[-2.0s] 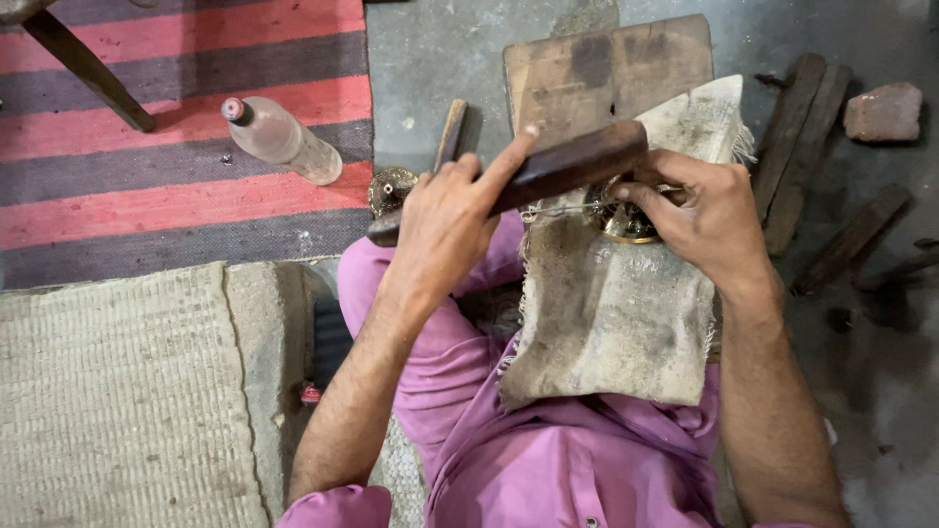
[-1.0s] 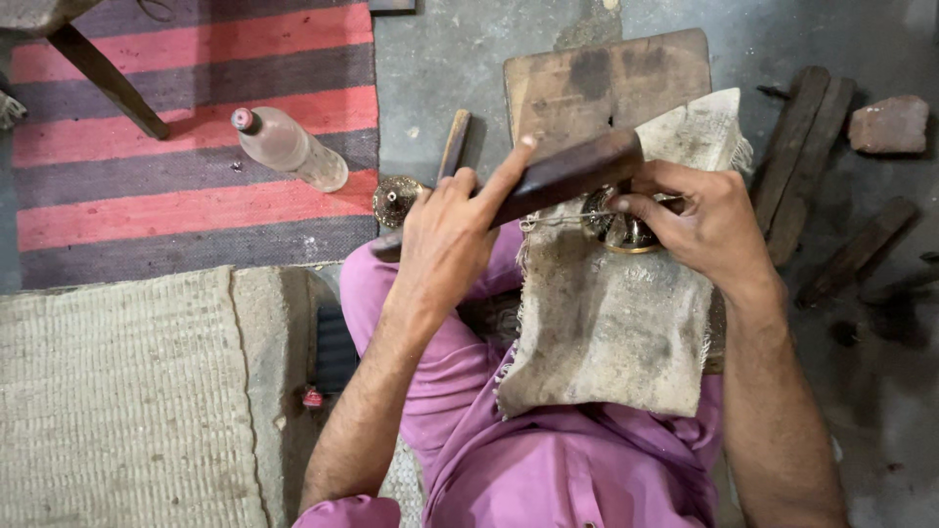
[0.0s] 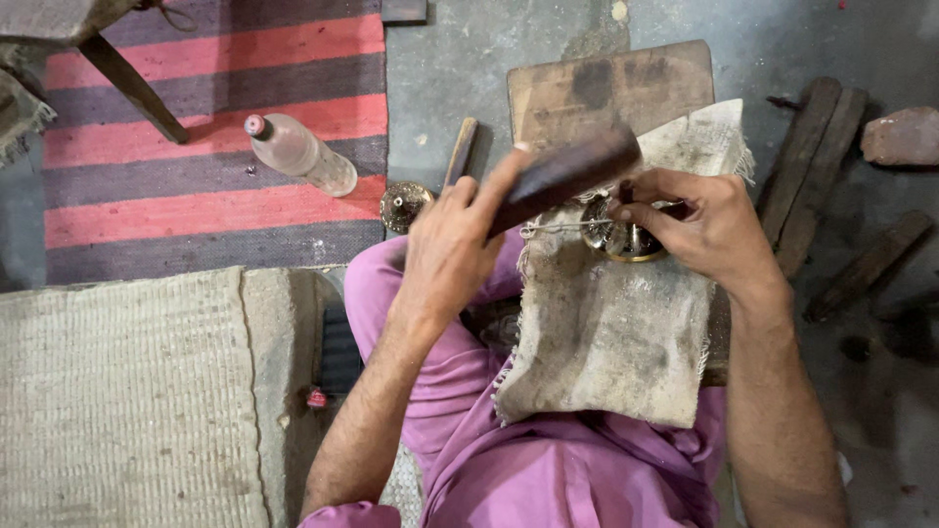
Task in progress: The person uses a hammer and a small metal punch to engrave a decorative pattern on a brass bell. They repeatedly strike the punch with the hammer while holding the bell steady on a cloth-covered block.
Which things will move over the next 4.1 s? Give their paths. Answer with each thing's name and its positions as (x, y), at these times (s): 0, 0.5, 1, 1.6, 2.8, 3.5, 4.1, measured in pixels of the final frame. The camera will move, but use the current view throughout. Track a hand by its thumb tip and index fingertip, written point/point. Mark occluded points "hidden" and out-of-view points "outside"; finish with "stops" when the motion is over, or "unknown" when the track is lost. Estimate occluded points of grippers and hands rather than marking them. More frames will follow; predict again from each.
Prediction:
left hand: (498, 233)/(517, 150) (504, 232)/(511, 146) (501, 238)/(505, 146) (475, 235)/(513, 160) (480, 231)/(520, 158) (494, 232)/(513, 148) (476, 226)/(520, 151)

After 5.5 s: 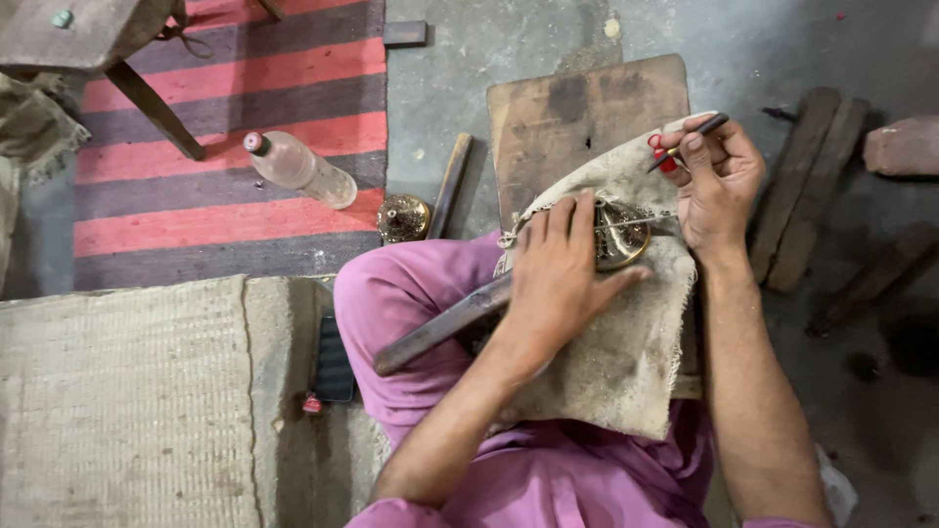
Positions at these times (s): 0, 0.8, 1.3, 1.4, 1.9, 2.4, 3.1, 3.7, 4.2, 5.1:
dark wooden mallet stick: (477, 305) (477, 305) (465, 329) (465, 322) (469, 229) (462, 207) (471, 193) (480, 200) (468, 215) (484, 209)
small metal punch: (685, 142) (707, 157) (624, 206) (627, 207) (633, 202) (634, 196) (634, 200) (633, 199) (626, 196) (618, 199)
left hand: (641, 275)/(584, 190) (614, 276)/(600, 191) (478, 357)/(474, 322) (481, 347)/(474, 316) (506, 264)/(495, 197) (486, 209)/(516, 144) (498, 221)/(498, 129) (511, 227)/(510, 142) (470, 210)/(512, 149) (495, 243)/(484, 161)
right hand: (692, 136)/(692, 126) (699, 146)/(703, 136) (615, 215)/(618, 194) (618, 218)/(623, 195) (630, 212)/(630, 188) (630, 210)/(633, 186) (627, 208)/(634, 187) (626, 208)/(633, 190) (628, 207)/(628, 189) (616, 208)/(618, 190)

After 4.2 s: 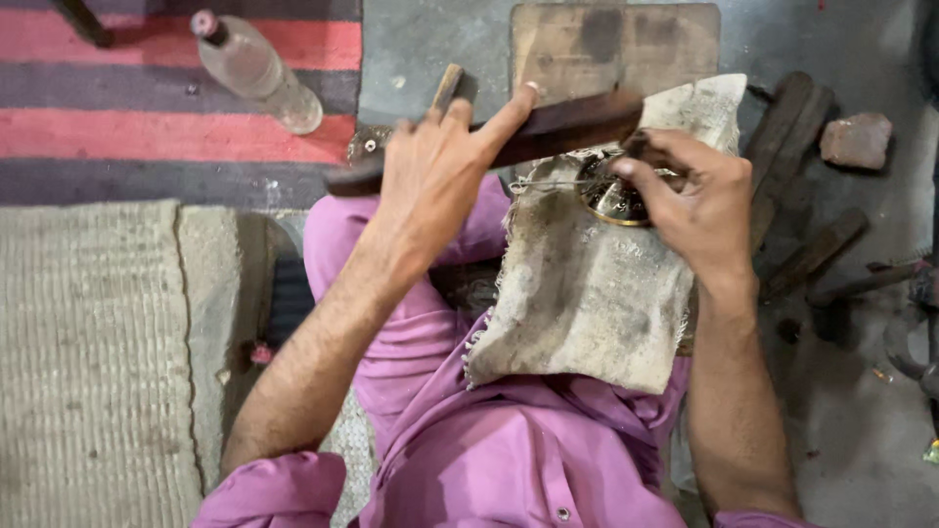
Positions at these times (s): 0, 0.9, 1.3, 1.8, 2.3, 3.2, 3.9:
dark wooden mallet stick: (496, 142) (516, 136) (501, 148) (500, 152) (501, 149) (517, 116) (517, 125)
left hand: (465, 147)/(527, 80) (492, 186)/(497, 89) (479, 166)/(519, 83) (480, 167)/(516, 88) (476, 166)/(513, 86) (474, 155)/(515, 77) (480, 161)/(516, 70)
right hand: (629, 162)/(631, 144) (618, 162)/(622, 143) (614, 164)/(617, 141) (611, 164)/(610, 142) stops

